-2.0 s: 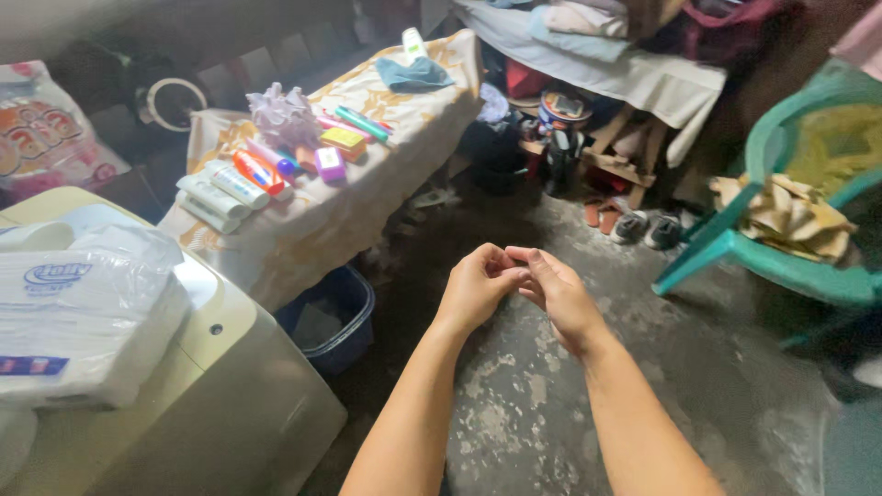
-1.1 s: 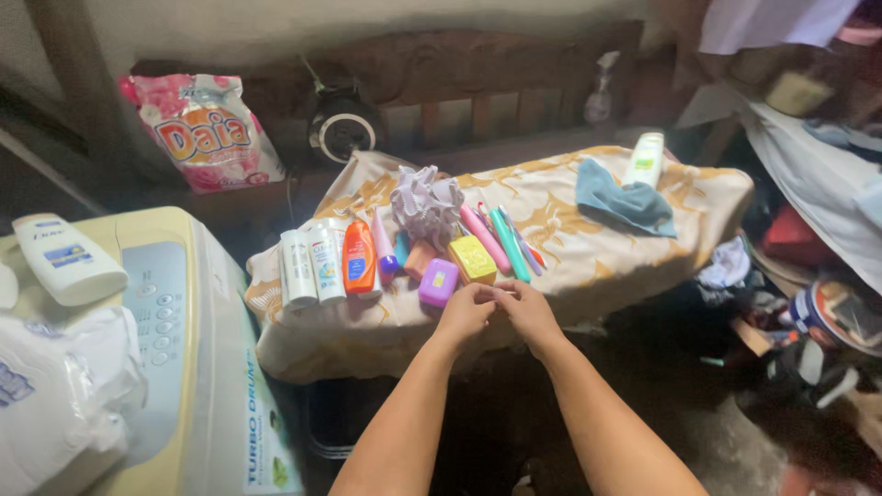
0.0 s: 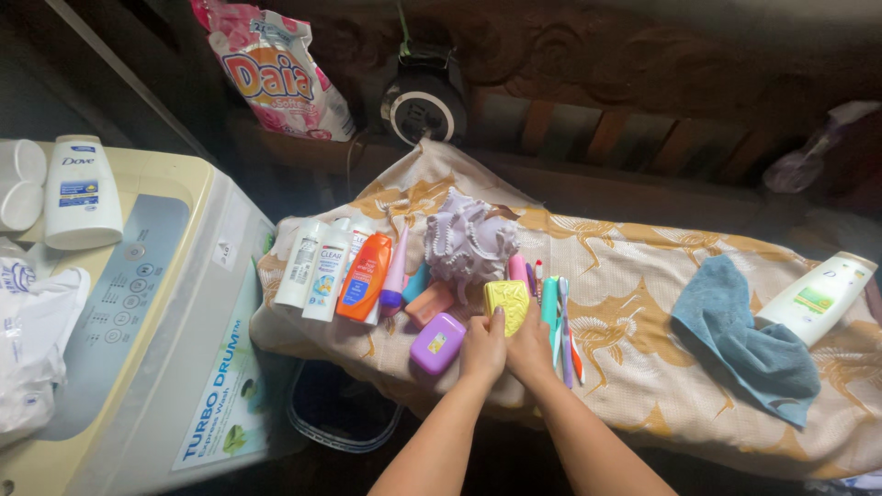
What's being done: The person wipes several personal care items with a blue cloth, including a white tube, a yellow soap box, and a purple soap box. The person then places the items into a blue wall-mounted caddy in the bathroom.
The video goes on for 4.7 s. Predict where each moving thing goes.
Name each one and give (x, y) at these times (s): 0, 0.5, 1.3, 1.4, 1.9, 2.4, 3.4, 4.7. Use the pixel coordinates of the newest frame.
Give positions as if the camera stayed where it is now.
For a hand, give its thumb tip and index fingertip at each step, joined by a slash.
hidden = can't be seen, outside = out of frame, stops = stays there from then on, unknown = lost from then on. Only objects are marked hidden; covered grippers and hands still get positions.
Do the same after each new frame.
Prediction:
yellow soap box lid: (507, 304) (637, 287) (686, 284) (686, 284) (694, 291) (718, 245) (709, 225) (721, 242)
yellow soap box base: (504, 317) (623, 298) (616, 320) (620, 322) (609, 336) stops
blue cloth: (744, 339) (744, 339) (774, 327) (771, 329) (797, 306) (767, 251) (740, 268) (751, 306)
left hand: (500, 310)/(492, 324) (613, 304)/(610, 304) (599, 315)/(594, 317) (604, 316)/(595, 314) (671, 299)/(658, 287) (720, 262)/(711, 242) (702, 219)/(706, 193) (686, 230)/(714, 222)
right hand: (491, 324)/(533, 297) (623, 315)/(664, 279) (738, 293)/(743, 272) (734, 317)/(736, 283) (797, 289)/(798, 277) (755, 276)/(737, 237) (738, 248)/(724, 226) (743, 293)/(723, 287)

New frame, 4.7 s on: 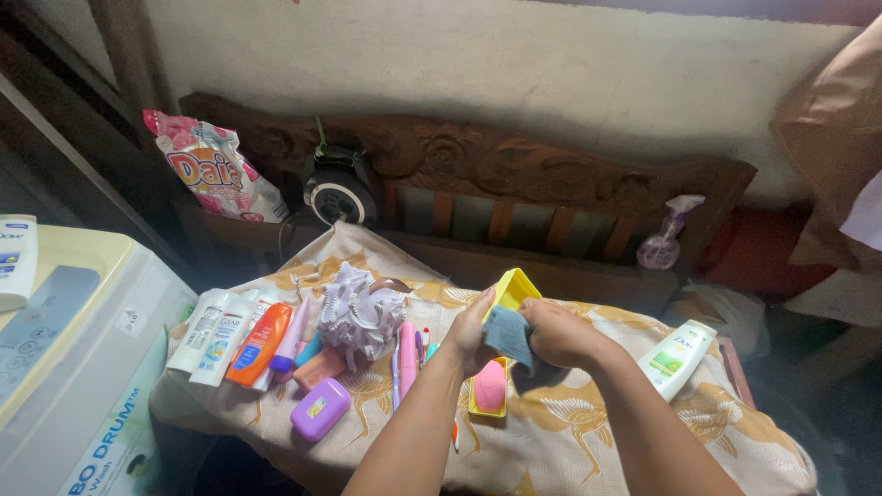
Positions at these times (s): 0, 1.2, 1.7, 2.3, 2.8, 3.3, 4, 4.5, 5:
yellow soap box lid: (511, 296) (513, 286) (516, 277) (520, 267) (515, 284) (525, 293) (591, 269) (544, 290) (584, 295)
blue cloth: (517, 344) (521, 366) (525, 323) (516, 336) (579, 316) (569, 266) (549, 261) (586, 259) (619, 307)
left hand: (484, 287)/(511, 282) (487, 282)/(511, 271) (502, 281)/(526, 262) (495, 268)/(522, 261) (492, 263)/(498, 267) (490, 262)/(533, 269) (502, 251)/(542, 254) (558, 300)/(549, 292) (583, 319)/(571, 310)
right hand: (523, 337)/(514, 333) (534, 339)/(517, 328) (533, 304)/(529, 291) (505, 326)/(510, 305) (584, 282)/(592, 278) (554, 267)/(573, 256) (524, 264)/(550, 243) (579, 269)/(591, 255) (619, 254)/(606, 252)

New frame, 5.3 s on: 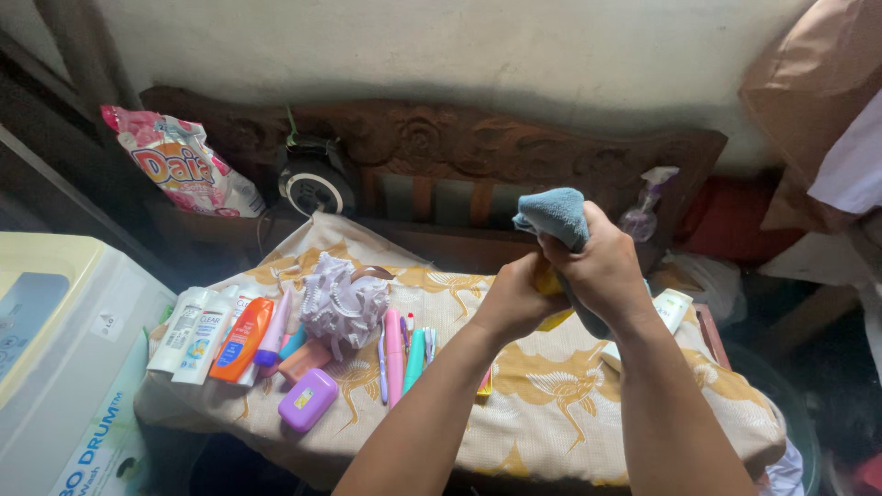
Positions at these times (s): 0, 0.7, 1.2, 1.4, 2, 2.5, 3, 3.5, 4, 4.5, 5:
yellow soap box lid: (551, 289) (512, 270) (532, 351) (537, 368) (516, 380) stops
yellow soap box base: (485, 384) (485, 384) (485, 384) (485, 384) (482, 347) (481, 345) (509, 317) (514, 295) (519, 296) (484, 257) (500, 288)
pink soap bar: (478, 370) (478, 370) (478, 370) (478, 370) (482, 346) (478, 345) (490, 325) (508, 297) (518, 284) (491, 267) (501, 300)
blue cloth: (558, 227) (557, 329) (558, 330) (559, 352) (542, 390) (554, 365) (499, 243) (530, 246) (548, 318) (526, 301) (551, 301)
left hand: (578, 305)/(566, 274) (507, 254)/(498, 247) (534, 328)/(515, 324) (528, 347)/(506, 340) (499, 351)/(456, 334) (487, 327)/(461, 321) (499, 262)/(519, 264) (502, 253)/(499, 260) (509, 236)/(516, 244) (478, 234)/(478, 237) (512, 272)/(503, 264)
right hand: (551, 240)/(561, 220) (563, 277)/(557, 275) (542, 311)/(563, 299) (539, 333)/(560, 321) (530, 352)/(531, 352) (546, 328)/(554, 328) (497, 258)/(501, 241) (534, 255)/(534, 236) (553, 263)/(545, 255) (521, 276)/(532, 264) (562, 232)/(561, 224)

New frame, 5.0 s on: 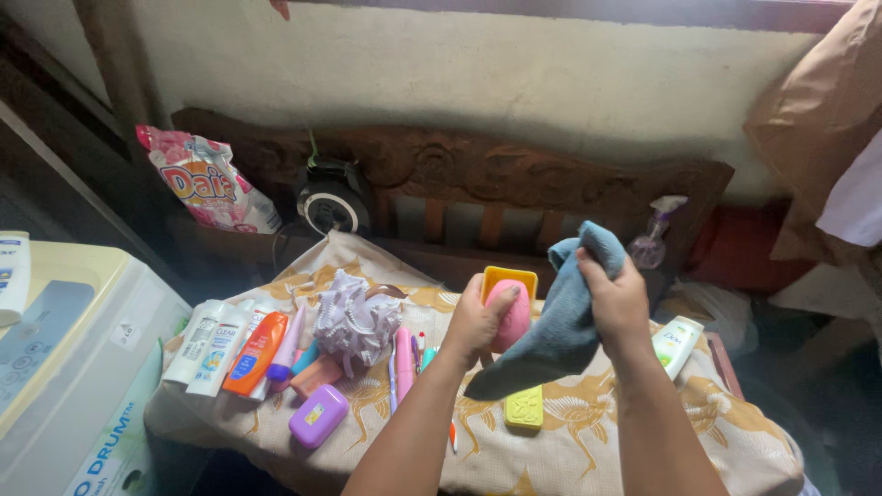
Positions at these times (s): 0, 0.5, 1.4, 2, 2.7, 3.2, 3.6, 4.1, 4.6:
yellow soap box lid: (524, 406) (524, 406) (524, 406) (524, 406) (524, 406) (524, 406) (509, 407) (523, 353) (531, 308)
yellow soap box base: (509, 303) (499, 324) (490, 313) (477, 321) (483, 325) (489, 333) (490, 360) (491, 360) (522, 325)
pink soap bar: (509, 314) (502, 325) (504, 322) (526, 311) (490, 297) (490, 329) (491, 354) (491, 355) hidden
blue cloth: (558, 317) (598, 359) (617, 392) stops
left hand: (520, 288)/(511, 280) (508, 300)/(498, 297) (488, 304)/(481, 300) (457, 301)/(462, 298) (463, 302)/(472, 299) (477, 316)/(473, 311) (477, 338)/(479, 336) (467, 336)/(484, 334) (505, 315)/(532, 298)
right hand: (569, 250)/(567, 243) (591, 310)/(607, 305) (501, 344)/(508, 302) (543, 315)/(526, 309) (499, 311)/(497, 279) (517, 320)/(519, 297) (506, 396)/(527, 352) (512, 364)/(537, 336) (548, 343)/(549, 289)

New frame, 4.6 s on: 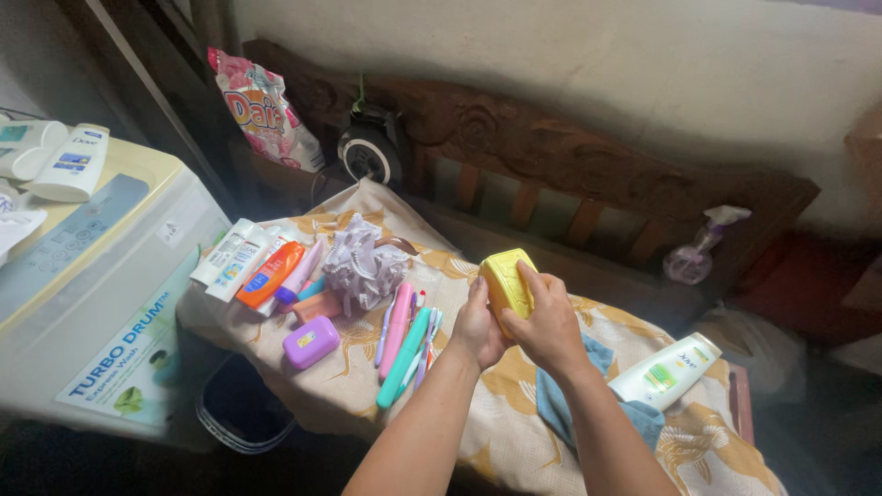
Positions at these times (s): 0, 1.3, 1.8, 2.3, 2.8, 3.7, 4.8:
yellow soap box lid: (511, 281) (176, 371) outside outside outside outside outside
yellow soap box base: (498, 295) (213, 359) outside outside outside outside outside
left hand: (476, 279)/(510, 270) (182, 346)/(209, 312) outside outside outside outside outside
right hand: (506, 312)/(522, 261) (231, 387)/(212, 322) outside outside outside outside outside

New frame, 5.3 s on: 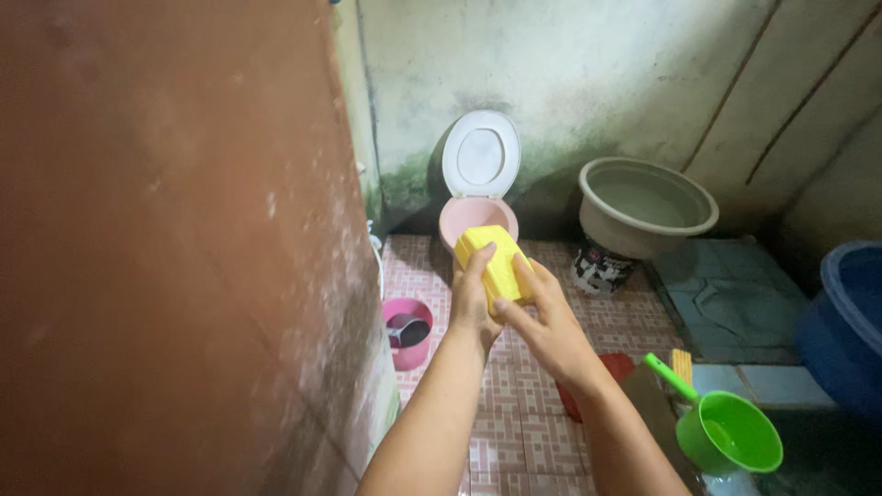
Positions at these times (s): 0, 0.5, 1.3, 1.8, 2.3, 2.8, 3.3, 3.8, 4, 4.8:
yellow soap box lid: (496, 265) (474, 161) outside outside outside outside outside outside hidden hidden
yellow soap box base: (482, 277) (465, 176) (372, 12) outside outside outside outside outside hidden hidden
left hand: (488, 246)/(481, 233) (455, 148)/(457, 144) (375, 8)/(335, 1) outside outside outside outside outside outside (326, 114)/(306, 139)
right hand: (502, 304)/(519, 259) (501, 171)/(491, 168) outside/(395, 4) outside outside outside outside outside outside (311, 116)/(304, 133)

